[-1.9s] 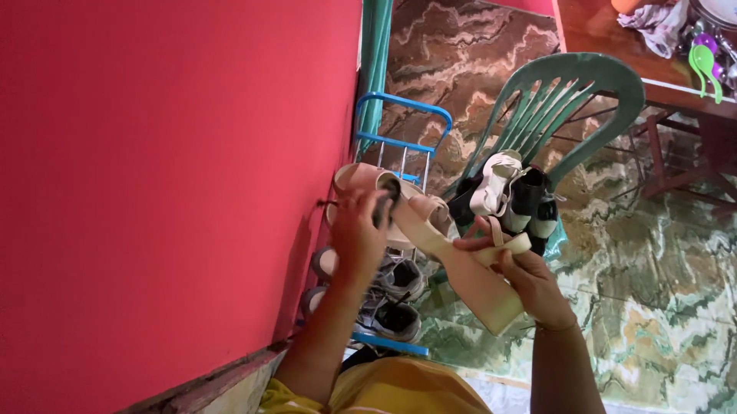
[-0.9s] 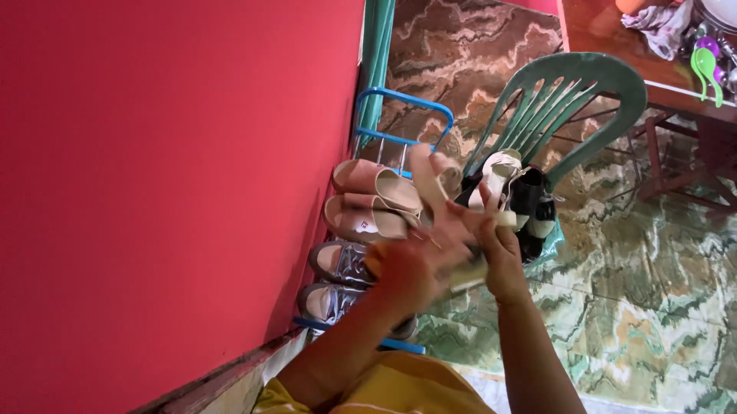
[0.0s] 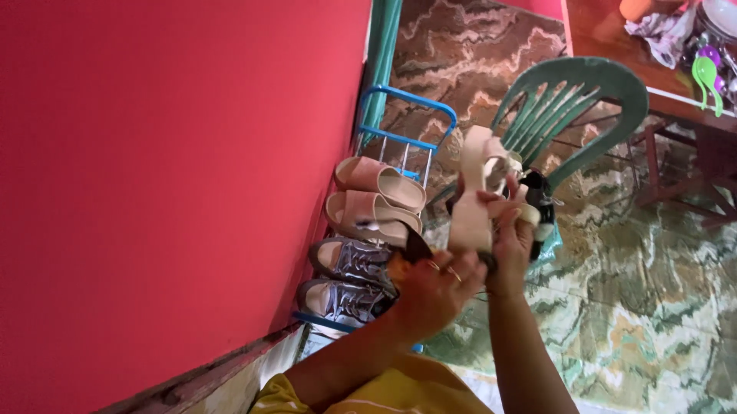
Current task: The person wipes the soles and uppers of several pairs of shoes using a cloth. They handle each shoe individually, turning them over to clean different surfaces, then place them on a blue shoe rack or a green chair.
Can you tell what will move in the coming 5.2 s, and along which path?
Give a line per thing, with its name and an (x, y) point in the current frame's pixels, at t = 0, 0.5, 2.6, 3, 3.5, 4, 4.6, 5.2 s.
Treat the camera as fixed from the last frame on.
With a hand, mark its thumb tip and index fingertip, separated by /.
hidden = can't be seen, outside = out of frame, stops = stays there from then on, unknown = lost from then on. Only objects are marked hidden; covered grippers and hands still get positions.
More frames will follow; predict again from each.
beige platform sandal: (476, 201) (429, 224) (479, 236) (475, 234) (467, 231) (449, 217) (448, 226) (451, 235)
dark grey and yellow cloth: (409, 253) (378, 218) (381, 220) (378, 232) (404, 227) (369, 213) (410, 216) (421, 221)
left hand: (471, 272)/(478, 262) (411, 208)/(368, 170) (394, 217)/(383, 194) (441, 233)/(445, 227) (411, 220)/(417, 212) (385, 223)/(372, 199) (403, 219)/(407, 207) (407, 217)/(406, 205)
right hand: (513, 203)/(495, 194) (437, 271)/(421, 249) (437, 256)/(431, 252) (441, 255)/(435, 246) (473, 243)/(450, 236) (513, 244)/(471, 201) (502, 236)/(445, 211) (473, 249)/(432, 229)

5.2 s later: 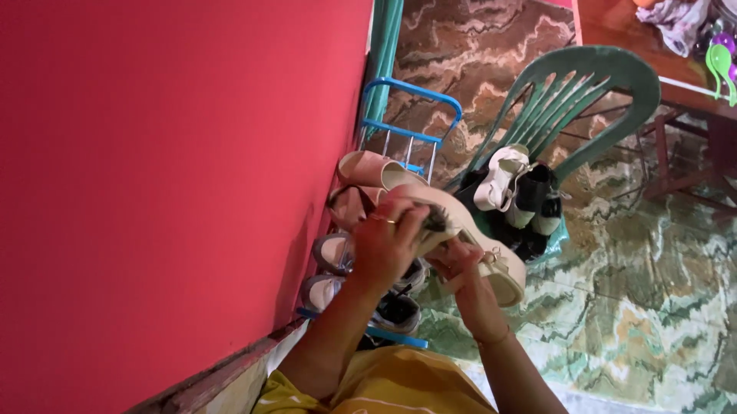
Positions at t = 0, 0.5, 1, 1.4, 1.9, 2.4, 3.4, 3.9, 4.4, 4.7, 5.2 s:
beige platform sandal: (458, 233) (463, 235) (468, 232) (466, 230) (479, 227) (480, 229) (461, 229) (471, 240) (478, 258) (479, 249) (460, 231)
dark grey and yellow cloth: (428, 219) (383, 202) (409, 217) (423, 224) (413, 223) (399, 221) (414, 218) (433, 235) (441, 238) (458, 248) (401, 219)
left hand: (414, 214)/(413, 202) (383, 207)/(379, 191) (396, 220)/(396, 203) (422, 228)/(420, 214) (418, 229)/(414, 214) (410, 228)/(403, 210) (413, 220)/(411, 204) (420, 241)/(427, 217) (432, 226)/(428, 221) (445, 236)/(452, 232) (398, 212)/(398, 200)
right hand: (481, 248)/(439, 226) (494, 250)/(446, 231) (511, 248)/(454, 224) (526, 247)/(473, 211) (566, 248)/(503, 208) (560, 242)/(512, 211) (521, 250)/(459, 224) (455, 274)/(442, 247) (412, 280)/(423, 244) (430, 283)/(432, 254) (445, 287)/(462, 216)

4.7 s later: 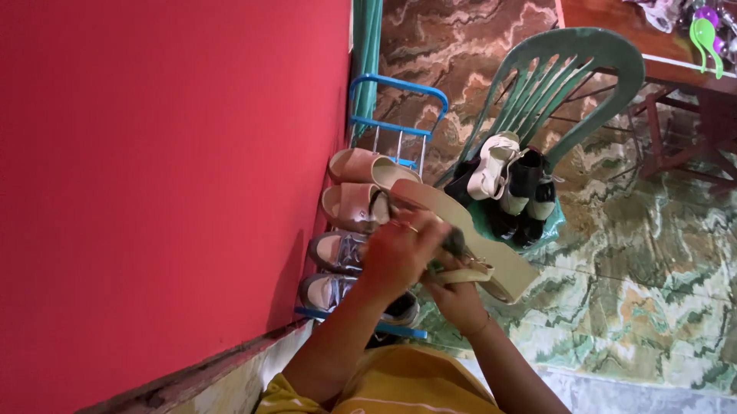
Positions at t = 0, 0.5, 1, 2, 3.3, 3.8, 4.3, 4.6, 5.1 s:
beige platform sandal: (470, 239) (448, 222) (441, 216) (432, 228) (434, 245) (442, 227) (459, 247) (468, 252) (466, 251)
dark grey and yellow cloth: (447, 239) (389, 214) (422, 235) (358, 204) (411, 237) (342, 201) (365, 192) (377, 209) (385, 206)
left hand: (433, 228)/(439, 223) (386, 208)/(385, 196) (414, 230)/(418, 214) (368, 208)/(362, 194) (405, 232)/(399, 218) (357, 205)/(350, 192) (366, 192)/(367, 188) (427, 226)/(425, 216) (389, 204)/(376, 204)
right hand: (424, 277)/(424, 248) (436, 279)/(449, 208) (458, 273)/(466, 204) (477, 236)/(459, 223) (462, 245)/(440, 227) (453, 258)/(442, 238) (407, 282)/(417, 258) (414, 281)/(417, 261) (416, 277)/(420, 258)

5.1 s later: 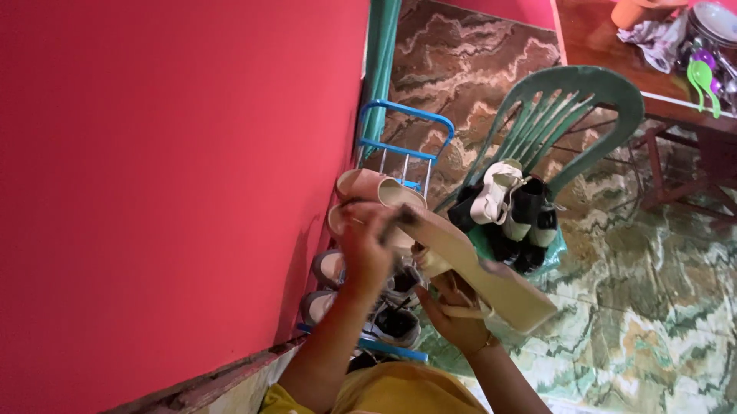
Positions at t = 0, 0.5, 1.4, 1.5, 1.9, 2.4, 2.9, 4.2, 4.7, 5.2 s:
beige platform sandal: (470, 268) (468, 267) (469, 262) (469, 266) (466, 261) (469, 268) (460, 284) (473, 292) (473, 293) (468, 295)
dark grey and yellow cloth: (394, 221) (387, 220) (384, 236) (383, 236) (387, 235) (384, 229) (357, 262) (380, 257) (385, 256) (379, 260)
left hand: (397, 218)/(385, 218) (388, 225)/(384, 216) (394, 214)/(387, 209) (394, 218)/(389, 210) (399, 214)/(392, 210) (390, 222)/(388, 210) (425, 271)/(428, 248) (422, 279)/(430, 265) (425, 273)/(432, 262) (422, 270)/(421, 263)
right hand: (419, 292)/(424, 273) (419, 292)/(429, 288) (428, 297)/(431, 278) (425, 297)/(427, 283) (436, 301)/(437, 278) (422, 300)/(425, 281) (415, 304)/(411, 290) (416, 326)/(428, 309) (415, 332)/(423, 307) (411, 331)/(420, 306)

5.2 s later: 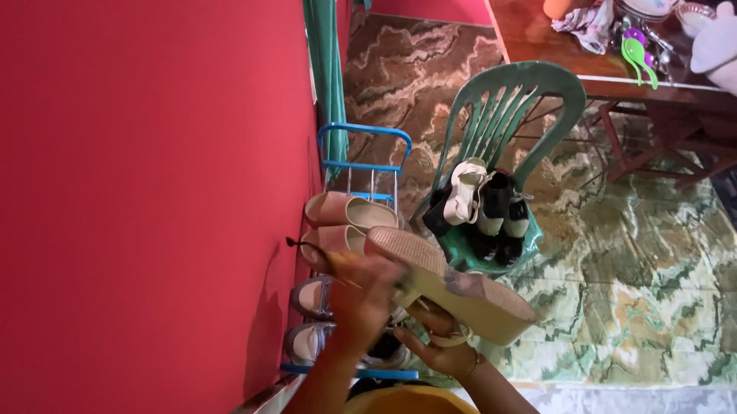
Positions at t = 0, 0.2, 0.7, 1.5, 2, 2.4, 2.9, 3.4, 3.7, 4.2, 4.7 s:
beige platform sandal: (449, 287) (446, 286) (433, 282) (438, 279) (449, 281) (449, 278) (447, 276) (432, 269) (433, 263) (403, 266) (446, 269)
dark grey and yellow cloth: (351, 269) (350, 263) (353, 285) (362, 261) (354, 275) (352, 281) (356, 262) (362, 294) (354, 263) (399, 327) (370, 259)
left hand: (396, 272)/(392, 265) (362, 256)/(358, 243) (351, 245)/(348, 229) (370, 253)/(358, 245) (422, 289)/(426, 272) (411, 275)/(415, 265) (405, 277)/(411, 262) (349, 249)/(351, 235) (357, 257)/(350, 238) (364, 261)/(377, 251) (372, 264)/(366, 243)
right hand: (401, 334)/(405, 307) (398, 334)/(404, 309) (407, 336)/(409, 312) (397, 317)/(391, 296) (395, 313)/(395, 293) (401, 311)/(400, 291) (403, 313)/(403, 294) (419, 314)/(419, 300) (429, 299)/(421, 285) (443, 281)/(423, 272) (401, 286)/(396, 283)

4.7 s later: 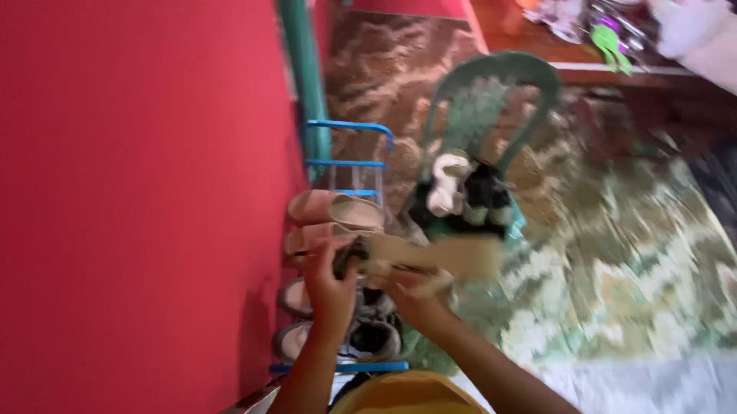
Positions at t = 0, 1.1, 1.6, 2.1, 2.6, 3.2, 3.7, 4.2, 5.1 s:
beige platform sandal: (428, 259) (367, 233) (387, 256) (391, 249) (371, 263) (373, 233) (370, 244) (365, 246) (371, 258)
dark grey and yellow cloth: (351, 256) (325, 245) (340, 252) (347, 236) (339, 235) (349, 246) (341, 221) (327, 227) (350, 236)
left hand: (354, 261)/(346, 240) (318, 227)/(321, 219) (352, 238)/(341, 226) (357, 232)/(345, 217) (358, 231)/(346, 218) (360, 249)/(360, 236) (344, 230)/(346, 213) (337, 237)/(340, 215) (344, 246)/(353, 226)
right hand: (385, 280)/(380, 278) (382, 237)/(393, 229) (362, 260)/(375, 248) (361, 272)/(373, 259) (378, 310)/(388, 297) (372, 315)/(374, 300) (370, 310)/(372, 302) (372, 300)/(374, 297) (389, 285)/(389, 287)

